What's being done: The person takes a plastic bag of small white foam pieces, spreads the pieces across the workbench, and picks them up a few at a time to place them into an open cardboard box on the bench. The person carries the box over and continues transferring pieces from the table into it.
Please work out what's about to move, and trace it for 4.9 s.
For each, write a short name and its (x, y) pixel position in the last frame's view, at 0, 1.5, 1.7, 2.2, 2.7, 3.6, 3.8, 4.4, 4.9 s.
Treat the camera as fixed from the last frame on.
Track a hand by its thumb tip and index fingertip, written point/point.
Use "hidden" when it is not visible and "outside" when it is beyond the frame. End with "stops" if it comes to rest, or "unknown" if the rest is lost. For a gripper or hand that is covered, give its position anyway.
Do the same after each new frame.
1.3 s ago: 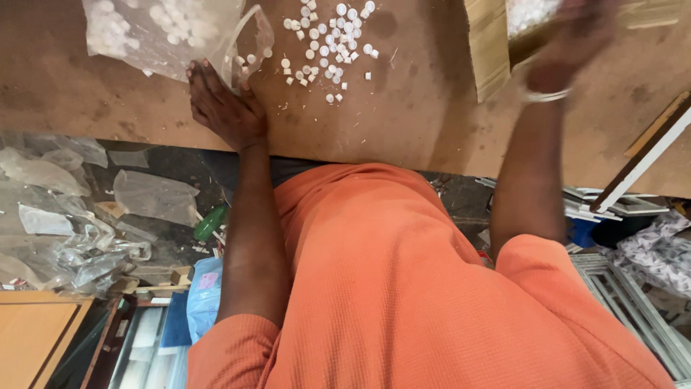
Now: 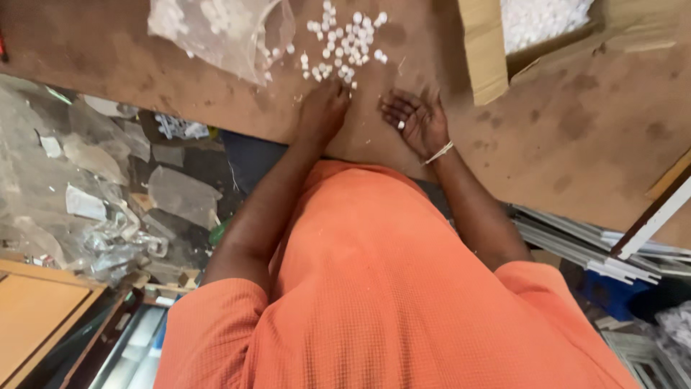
handful of small white pieces: (402, 125) (391, 123) (392, 122) (393, 124) (396, 121) (386, 134) stops
left hand: (344, 96)/(346, 90) (359, 92)/(361, 85) (378, 101)/(376, 101) (404, 117)/(408, 108) (337, 73)/(339, 65) (388, 104)/(386, 92) (355, 65)/(351, 62) (364, 91)/(371, 80) (366, 111)/(374, 99)
right hand: (437, 82)/(389, 86) (397, 83)/(368, 91) (412, 80)/(374, 90) (419, 86)/(375, 97) (417, 86)/(381, 106) (381, 107)/(367, 120) (377, 111)/(368, 128) stops

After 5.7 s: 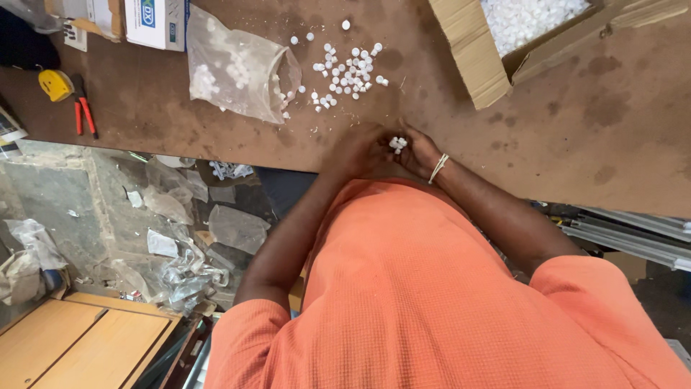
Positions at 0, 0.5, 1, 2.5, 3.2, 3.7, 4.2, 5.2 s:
handful of small white pieces: (397, 144) (403, 147) (402, 148) (397, 161) (398, 164) (397, 164) (397, 163) (401, 150)
left hand: (396, 156)/(404, 132) (364, 86)/(369, 70) (358, 88)/(365, 79) (348, 119)/(352, 108) (332, 102)/(331, 86) (330, 99)/(332, 88) (334, 103)/(335, 95) (400, 151)/(409, 135)
right hand: (398, 115)/(380, 132) (395, 121)/(388, 138) (394, 123)/(389, 141) (385, 139)/(378, 158) (382, 142)/(380, 163) (382, 141)/(380, 164) (382, 142)/(379, 162) (398, 129)/(381, 130)

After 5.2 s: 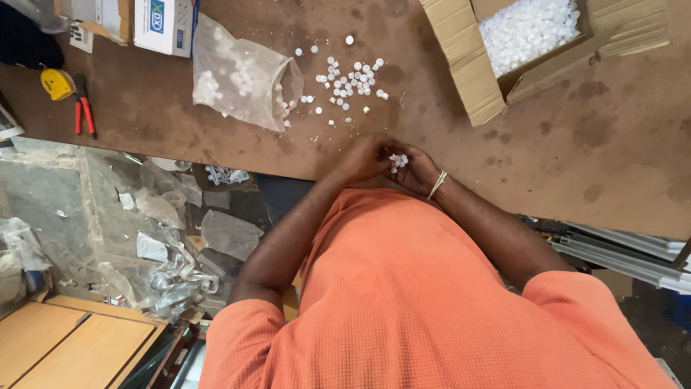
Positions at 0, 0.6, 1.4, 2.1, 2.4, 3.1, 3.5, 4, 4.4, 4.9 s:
handful of small white pieces: (398, 162) (380, 153) (339, 160) (337, 166) (356, 155) (369, 152) (374, 159) (373, 165) (368, 157) (371, 152)
left hand: (398, 162)/(407, 147) (381, 109)/(405, 114) (340, 124)/(358, 128) (327, 138)/(352, 133) (343, 126)/(374, 124) (352, 120)/(391, 120) (353, 121)/(400, 130) (356, 131)/(400, 141) (340, 118)/(398, 129) (343, 114)/(395, 123)
right hand: (396, 141)/(380, 141) (398, 135)/(384, 135) (404, 92)/(409, 73) (397, 123)/(393, 123) (439, 88)/(412, 99) (487, 75)/(492, 66) (389, 159)/(377, 148) (386, 163)/(374, 153) (507, 59)/(517, 32) (378, 166)/(367, 133)

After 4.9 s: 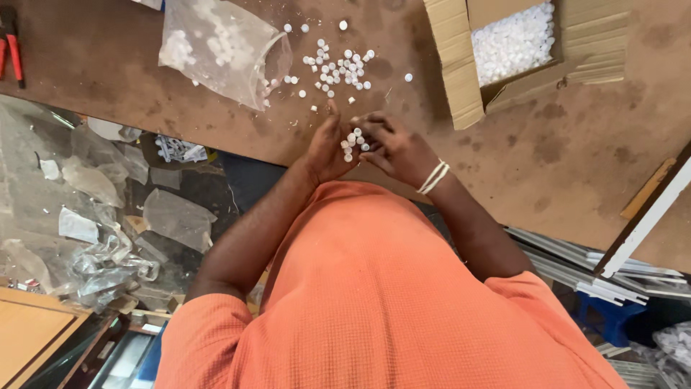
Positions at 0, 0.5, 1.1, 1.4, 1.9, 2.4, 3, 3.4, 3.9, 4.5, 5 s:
handful of small white pieces: (353, 144) (353, 152) (353, 152) (355, 152) (355, 156) (359, 161) (350, 160) (353, 158) hidden hidden hidden
left hand: (328, 101)/(380, 118) (334, 107)/(384, 122) (334, 104)/(390, 121) (332, 106)/(387, 120) (327, 100)/(388, 111) (332, 104)/(393, 120) (324, 104)/(385, 121) (325, 106)/(388, 119) (313, 108)/(367, 103) (315, 121)/(313, 108) (308, 118)/(304, 104)
right hand: (362, 158)/(355, 123) (367, 151)/(364, 137) (534, 56)/(540, 41) (408, 127)/(407, 115) (368, 152)/(351, 147) (368, 160)/(362, 151) (538, 53)/(554, 38) (356, 166)/(353, 152) (357, 161)/(349, 155) (433, 85)/(437, 77) (367, 89)/(367, 76)

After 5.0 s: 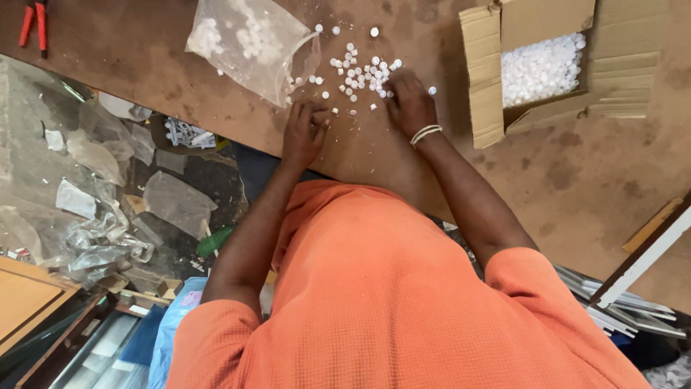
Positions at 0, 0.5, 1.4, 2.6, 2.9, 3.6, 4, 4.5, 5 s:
handful of small white pieces: hidden hidden hidden (432, 103) (432, 98) (405, 134) (402, 139) (408, 132) hidden
left hand: (327, 120)/(325, 105) (331, 118)/(328, 102) (342, 105)/(338, 90) (357, 90)/(358, 88) (357, 99)/(355, 91) (374, 119)/(378, 116) (398, 143)/(402, 133) (398, 146)/(403, 123) (329, 99)/(333, 92)
right hand: (388, 97)/(390, 84) (384, 100)/(389, 77) (397, 84)/(401, 78) (431, 84)/(434, 94) (440, 84)/(428, 86) (418, 109)/(393, 111) (425, 110)/(389, 115) (437, 107)/(408, 111) (568, 72)/(595, 51)

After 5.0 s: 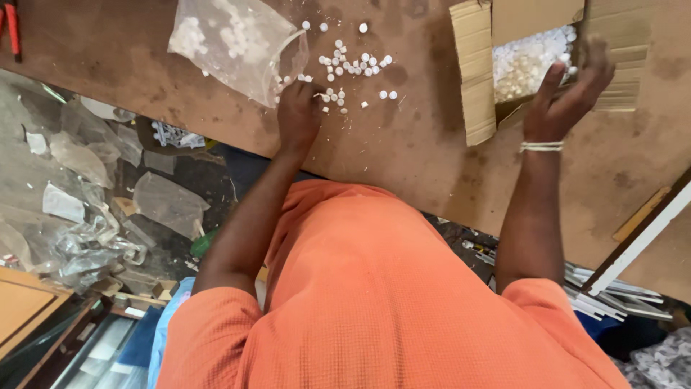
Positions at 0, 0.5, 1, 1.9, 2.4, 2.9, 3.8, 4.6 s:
left hand: (319, 98)/(322, 90) (337, 98)/(342, 90) (341, 101)/(339, 101) (373, 134)/(367, 120) (345, 106)/(347, 104) (355, 127)/(357, 115) (352, 102)/(347, 101) outside
right hand: (559, 66)/(586, 45) (371, 165)/(372, 151) (385, 150)/(386, 144) (381, 137)/(375, 148) (389, 132)/(381, 144) (384, 126)/(376, 137) (370, 135)/(370, 157) (369, 141)/(370, 166)

